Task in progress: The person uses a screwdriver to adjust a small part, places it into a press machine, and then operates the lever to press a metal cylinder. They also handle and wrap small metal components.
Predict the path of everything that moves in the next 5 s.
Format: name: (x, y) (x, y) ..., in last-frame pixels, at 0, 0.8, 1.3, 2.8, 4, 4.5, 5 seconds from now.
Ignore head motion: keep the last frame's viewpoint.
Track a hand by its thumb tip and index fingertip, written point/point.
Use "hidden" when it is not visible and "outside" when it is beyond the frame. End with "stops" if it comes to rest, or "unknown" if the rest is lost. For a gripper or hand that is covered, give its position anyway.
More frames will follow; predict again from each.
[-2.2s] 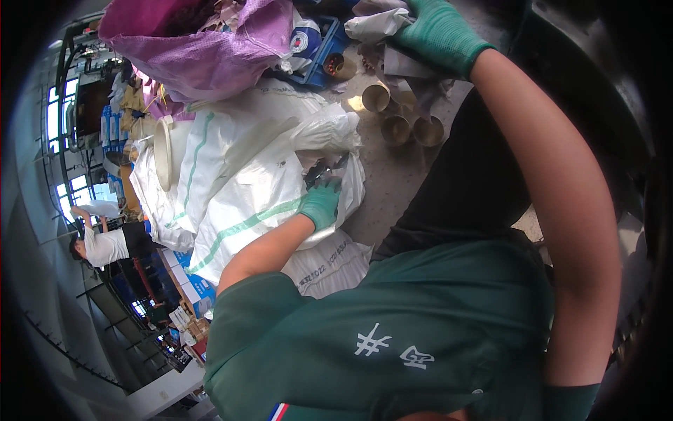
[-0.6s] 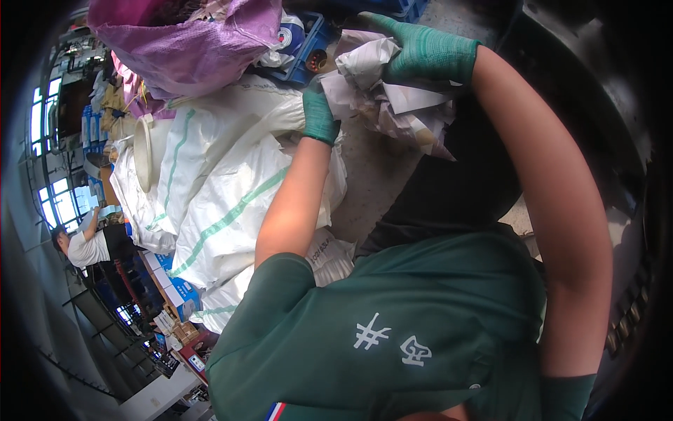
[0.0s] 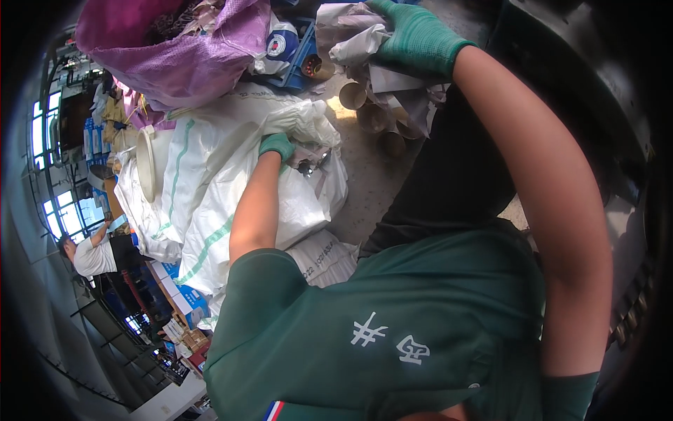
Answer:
bundle of crumpled wrapping paper: hidden hidden hidden (353, 58) (382, 17) (413, 28) (394, 72)
white woven sack with green stripe: (247, 195) (239, 197) (243, 201) (225, 218) stops
left hand: (293, 143)/(287, 139) (295, 164)/(294, 159) (324, 168)/(322, 162) (344, 119)/(346, 114) (363, 125)/(367, 107) (427, 97)/(428, 93) (386, 68)/(386, 34)

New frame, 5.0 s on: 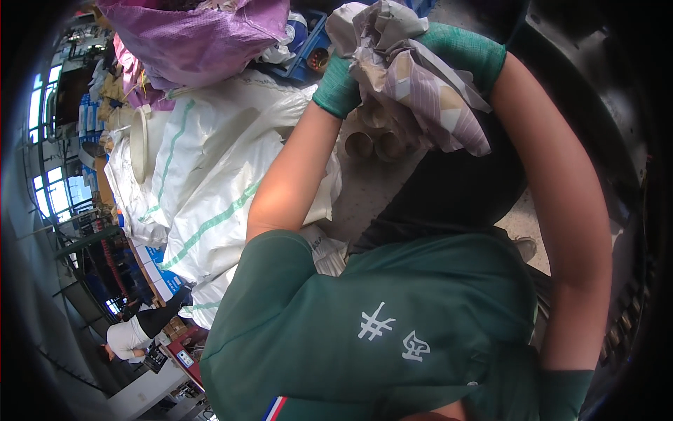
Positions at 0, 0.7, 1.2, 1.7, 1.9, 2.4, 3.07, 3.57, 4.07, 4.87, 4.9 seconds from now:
bundle of crumpled wrapping paper: (402, 74) (383, 55) (383, 46) (398, 36) (389, 34) (409, 36) (403, 34) (395, 36) (403, 24) hidden hidden
striped scrap of wrapping paper: hidden hidden (360, 147) (377, 113) (382, 97) (324, 105) (313, 165) (346, 140) (354, 76) hidden hidden
left hand: (393, 68)/(396, 35) (311, 181)/(309, 171) (366, 137)/(364, 128) (366, 126)/(376, 109) (365, 82)/(370, 73) (337, 111)/(339, 100) (314, 141)/(312, 130) (341, 134)/(343, 125) (341, 72)/(335, 60) unknown
right hand: (398, 58)/(386, 53) (380, 23)/(383, 0) (392, 17)/outside (411, 9)/outside (402, 8)/outside (414, 10)/outside (422, 4)/outside (409, 6)/outside outside outside outside

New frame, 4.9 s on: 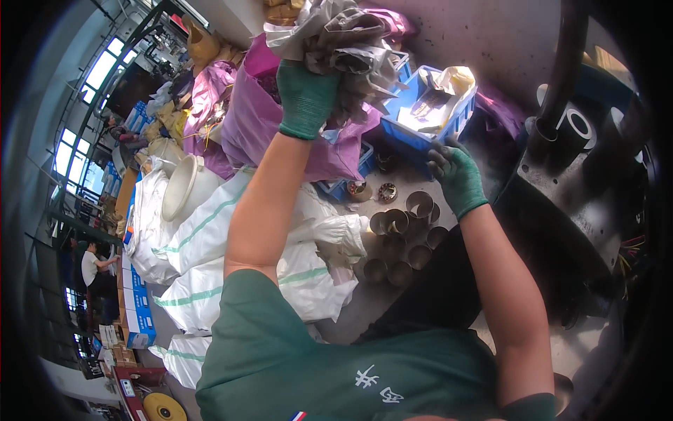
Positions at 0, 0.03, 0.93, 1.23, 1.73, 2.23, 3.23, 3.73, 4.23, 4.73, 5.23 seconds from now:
bundle of crumpled wrapping paper: (339, 44) (324, 38) (313, 145) hidden hidden hidden hidden hidden hidden hidden hidden
purple woven sack: (276, 126) (276, 126) (278, 130) (282, 137) (285, 139) (304, 130) stops
shiny steel sleeve: hidden hidden hidden hidden hidden hidden (411, 191) (557, 185) hidden hidden hidden
left hand: (352, 59)/(337, 33) (333, 65)/(322, 39) (316, 154)/(316, 142) (328, 132)/(328, 123) (332, 129)/(327, 124) (382, 258)/(376, 239) (376, 183)/(398, 177) (526, 156)/(550, 157) unknown
right hand: (449, 150)/(447, 136) (442, 150)/(438, 140) (366, 167)/(351, 148) (377, 177)/(355, 158) (404, 168)/(404, 150) (499, 196)/(493, 170) unknown

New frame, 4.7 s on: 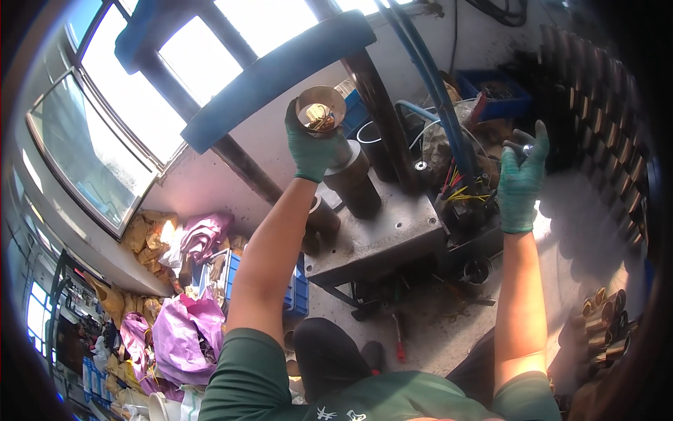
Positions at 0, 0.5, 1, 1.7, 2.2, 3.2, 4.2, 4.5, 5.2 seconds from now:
shiny steel sleeve: (320, 112) (296, 109) (302, 108) (308, 110) stops
press control lever: hidden hidden (499, 211) (499, 211) (494, 234) (499, 246) (493, 205) stops
left hand: (340, 125)/(297, 100) (301, 102)/(284, 103) (315, 102)/(300, 99) (353, 179)/(333, 169) (421, 279)/(423, 264) (426, 305)/(430, 293) (431, 312)/(435, 299) (428, 312)/(432, 298) (338, 143)/(298, 139)
right hand: (509, 149)/(534, 120) (518, 146)/(519, 131) (516, 153)/(512, 148) (517, 189)/(514, 158) (525, 280)/(524, 267) (523, 293)/(535, 291) (527, 139)/(519, 128) (525, 146)/(512, 129) (520, 174)/(508, 149)

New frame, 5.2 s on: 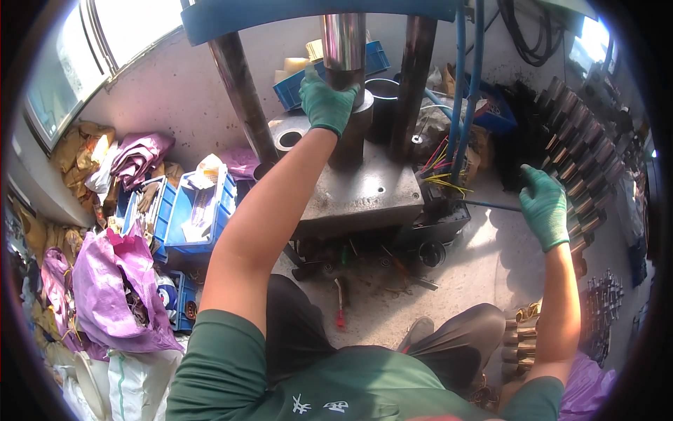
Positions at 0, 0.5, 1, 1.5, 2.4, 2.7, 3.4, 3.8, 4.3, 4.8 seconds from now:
shiny steel sleeve: (344, 41) (342, 39) (341, 41) (343, 66) stops
press control lever: (492, 205) (493, 209) (483, 221) (484, 227) (482, 229) (483, 241) (481, 240) (480, 239) (480, 237) (481, 233)
left hand: (355, 85)/(310, 65) (362, 72)/(327, 57) (354, 85)/(326, 71) (292, 185)/(290, 185) (336, 191)/(331, 190) (398, 281)/(395, 271) (400, 307)/(399, 295) stops
right hand: (528, 187)/(524, 163) (524, 205)/(522, 184) (508, 248)/(502, 236) (504, 270)/(502, 265) (509, 269)/(505, 264) (499, 288)/(502, 287) (498, 285)/(506, 287) (498, 285)/(508, 288) (500, 285)/(508, 287) (514, 280)/(506, 271)

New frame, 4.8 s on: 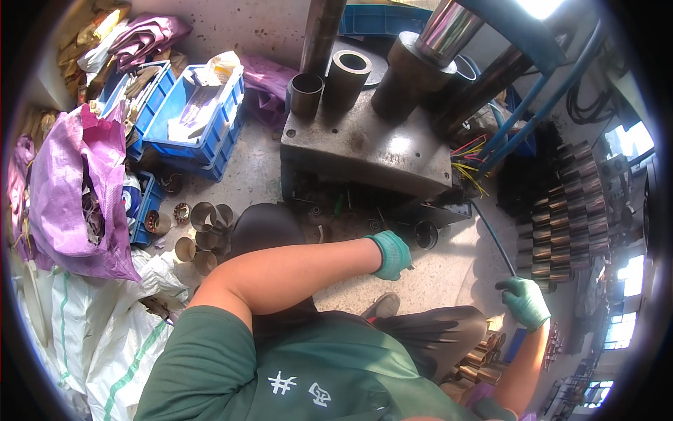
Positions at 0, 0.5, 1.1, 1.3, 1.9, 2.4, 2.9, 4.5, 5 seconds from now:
shiny steel sleeve: (449, 32) (449, 32) (449, 32) (449, 32) (449, 32) (449, 32) (449, 32) (380, 116) (375, 107)
dark cylindrical stator core: hidden hidden hidden hidden hidden hidden hidden (406, 156) (393, 167)
press control lever: (494, 239) (492, 238) (494, 237) (493, 239) (493, 237) (507, 230) (512, 241) stops
left hand: (396, 277)/(396, 266) (396, 277)/(395, 266) (394, 275)/(393, 265) (393, 276)/(393, 266) (393, 276)/(392, 266) (397, 276)/(397, 264) (435, 122)/(431, 97) (381, 116)/(385, 105) (371, 108)/(390, 103)
right hand: (508, 294)/(502, 283) (503, 295)/(498, 289) (508, 292)/(501, 284) (505, 295)/(499, 287) (510, 291)/(503, 279) (547, 245)/(547, 232) (567, 160)/(580, 145) (421, 208)/(451, 162) (390, 177)/(396, 139)

